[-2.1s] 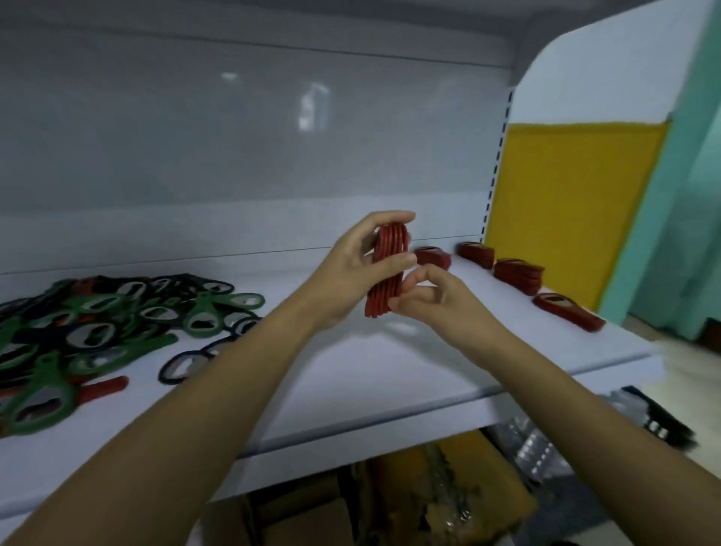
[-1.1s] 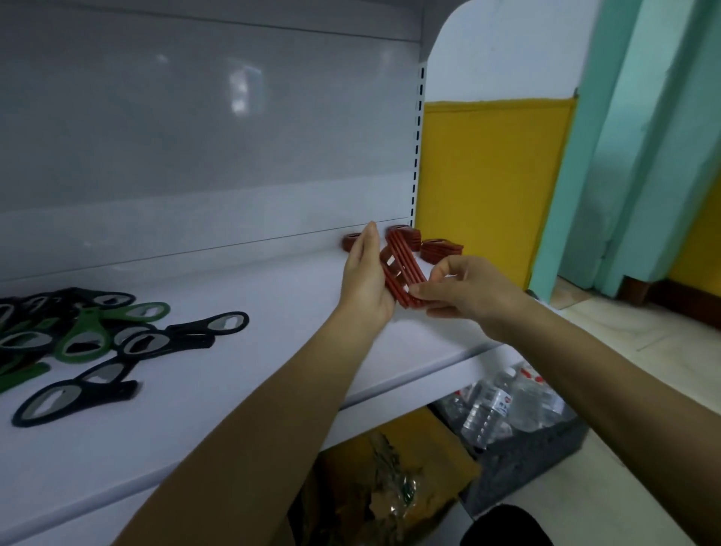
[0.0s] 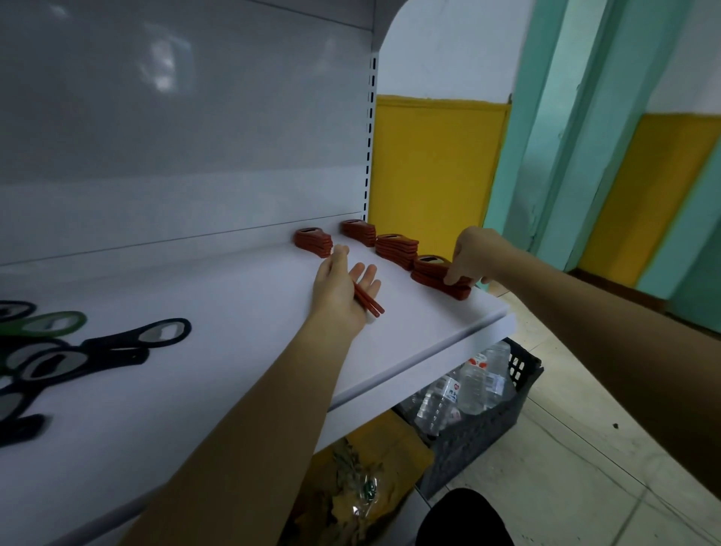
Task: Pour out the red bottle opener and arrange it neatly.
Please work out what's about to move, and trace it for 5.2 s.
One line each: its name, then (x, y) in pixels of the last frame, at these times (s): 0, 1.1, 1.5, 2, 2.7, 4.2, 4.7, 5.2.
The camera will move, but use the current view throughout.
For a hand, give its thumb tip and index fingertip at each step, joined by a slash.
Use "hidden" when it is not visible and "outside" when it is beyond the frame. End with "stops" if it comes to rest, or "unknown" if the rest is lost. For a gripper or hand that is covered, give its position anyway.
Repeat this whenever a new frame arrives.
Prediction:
red bottle opener: (367, 299) (352, 264) (338, 271) (339, 271) (304, 287) hidden hidden hidden
left hand: (343, 246)/(355, 246) (307, 250)/(296, 243) (291, 287)/(295, 282) (292, 285)/(296, 279) outside outside outside outside
right hand: (445, 281)/(456, 265) (368, 276)/(370, 270) (358, 277)/(359, 276) (350, 274)/(360, 268) outside outside outside outside

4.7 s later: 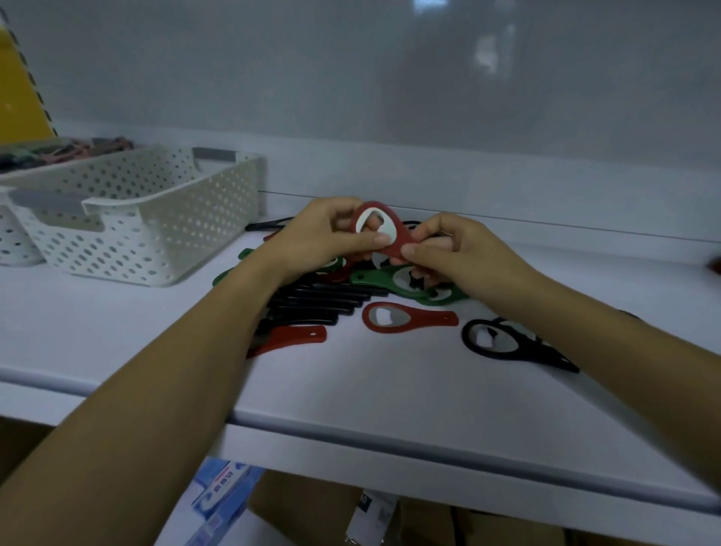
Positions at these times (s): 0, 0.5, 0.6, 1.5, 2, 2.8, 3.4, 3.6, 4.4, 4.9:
stack of red bottle openers: (383, 231) (337, 230) (339, 230) (305, 229) (287, 229) (345, 234) (300, 217) (309, 218) (305, 220) (306, 230)
red bottle opener: (408, 317) (400, 302) (393, 265) hidden hidden hidden hidden hidden hidden hidden
red bottle opener: (335, 274) (335, 274) (335, 274) (335, 269) (333, 270) (368, 233) hidden hidden hidden hidden
red bottle opener: hidden hidden hidden hidden hidden hidden (361, 242) (361, 242) (355, 230) (346, 169)
left hand: (388, 236)/(392, 221) (338, 201)/(347, 201) (345, 182)/(359, 202) (309, 210)/(298, 189) (291, 218)/(291, 194) (371, 214)/(362, 193) (301, 188)/(286, 160) (309, 183)/(303, 168) (300, 174)/(306, 161) (305, 178)/(308, 183)
right hand: (398, 241)/(405, 238) (403, 310)/(393, 284) (404, 261)/(403, 248) (337, 275)/(336, 250) (347, 265)/(312, 256) (372, 208)/(362, 208) (374, 256)/(373, 259) (357, 255)/(355, 226) (354, 220)/(348, 217) (363, 166)/(362, 157)

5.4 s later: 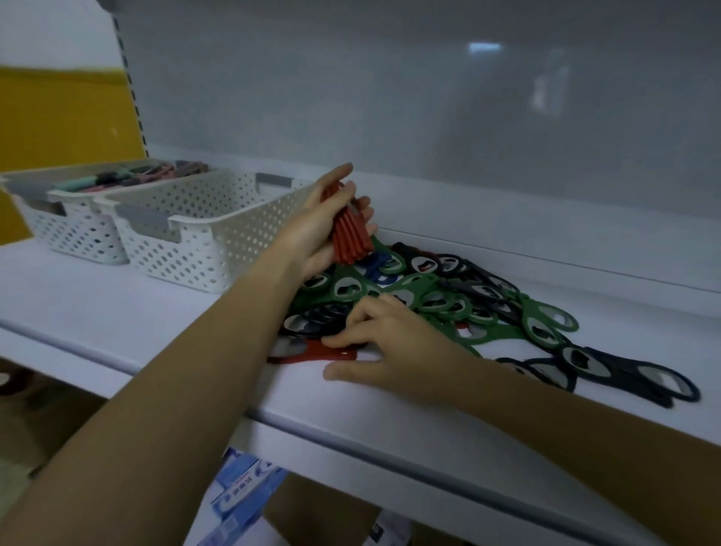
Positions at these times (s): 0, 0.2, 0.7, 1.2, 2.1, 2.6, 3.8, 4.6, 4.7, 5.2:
stack of red bottle openers: (348, 229) (344, 227) (429, 256) (389, 239) (385, 248) (348, 236) (542, 276) outside outside outside
red bottle opener: (310, 351) (320, 349) (440, 230) hidden hidden hidden hidden hidden hidden hidden
red bottle opener: (467, 330) (467, 330) (467, 330) (467, 330) (451, 315) (457, 313) hidden hidden hidden hidden
left hand: (353, 186)/(356, 169) (352, 180)/(350, 161) (442, 211)/(435, 211) (394, 201)/(384, 184) (386, 206)/(388, 195) (335, 191)/(347, 199) (545, 241)/(546, 205) outside outside outside
right hand: (322, 366)/(314, 330) (352, 348)/(358, 348) (460, 243)/(454, 253) (437, 281)/(440, 265) (446, 315)/(441, 308) (449, 322)/(442, 294) (587, 253)/(555, 239) outside outside outside

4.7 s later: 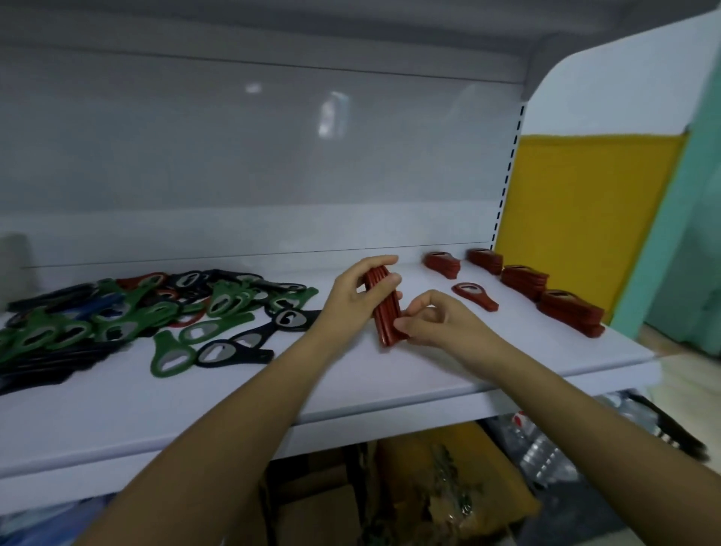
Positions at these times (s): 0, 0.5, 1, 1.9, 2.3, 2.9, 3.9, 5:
stack of red bottle openers: (384, 305) (472, 302) (543, 315) (533, 324) (535, 325) (525, 327) hidden hidden
left hand: (397, 273)/(401, 256) (472, 265)/(476, 257) (525, 284)/(518, 276) (505, 322)/(504, 302) (505, 322)/(510, 310) (331, 262)/(338, 246) (102, 287)/(116, 287) (61, 307)/(61, 296)
right hand: (394, 323)/(406, 318) (458, 325)/(487, 324) (551, 339)/(572, 336) (534, 341)/(550, 310) (537, 333)/(541, 312) (358, 301)/(352, 274) (204, 313)/(195, 301) (206, 276)/(206, 271)

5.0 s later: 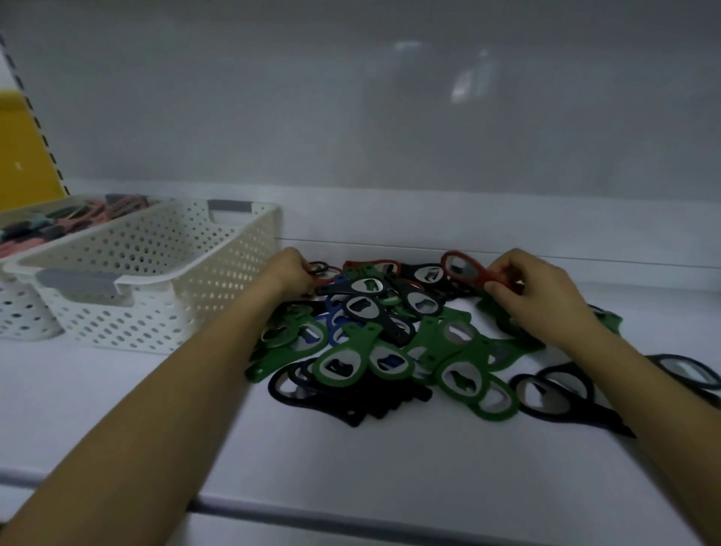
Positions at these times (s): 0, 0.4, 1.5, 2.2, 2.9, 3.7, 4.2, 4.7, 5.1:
stack of red bottle openers: (473, 272) (393, 278) (420, 254) (337, 242) (347, 243) (330, 246) (380, 251) (603, 267) outside
red bottle opener: (372, 268) (372, 268) (372, 268) (372, 268) (364, 247) hidden hidden hidden hidden
left hand: (312, 286)/(306, 273) (309, 300)/(299, 269) (421, 272)/(423, 251) (340, 233)/(347, 228) (360, 248)/(360, 239) (331, 232)/(349, 242) (386, 243)/(405, 241) (620, 275)/(640, 232) outside
right hand: (483, 280)/(484, 274) (405, 277)/(405, 282) (424, 263)/(424, 264) (403, 286)/(404, 284) (400, 225)/(395, 212) (421, 264)/(419, 244) (399, 240)/(394, 225) (624, 246)/(605, 176) outside

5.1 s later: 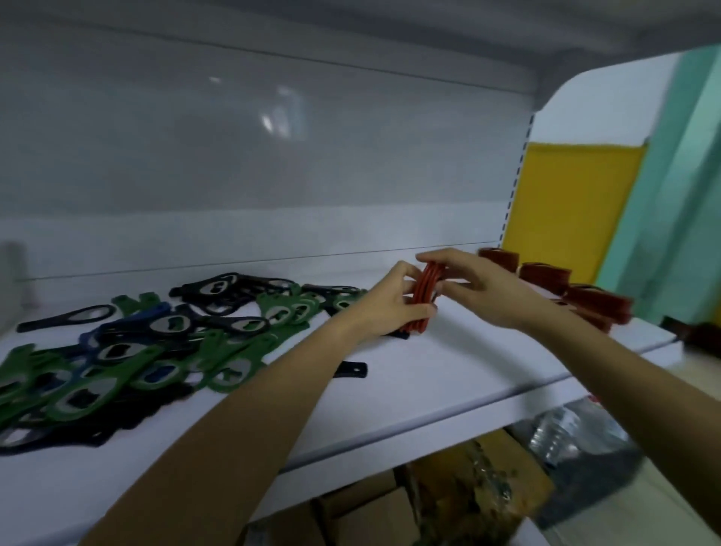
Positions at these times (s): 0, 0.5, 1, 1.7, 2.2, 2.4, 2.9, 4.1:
stack of red bottle openers: (425, 296) (416, 303) (413, 295) (434, 279) (504, 266) (504, 278) (506, 284) (501, 286)
left hand: (434, 309)/(424, 285) (438, 310)/(434, 242) (431, 279)/(423, 237) (452, 258)/(447, 232) (459, 310)/(448, 301) stops
right hand: (434, 285)/(412, 258) (448, 284)/(431, 245) (428, 310)/(429, 299) (439, 306)/(459, 300) (515, 280)/(526, 274) (509, 283)/(521, 277) (514, 294)/(524, 283) (484, 290)/(498, 257)

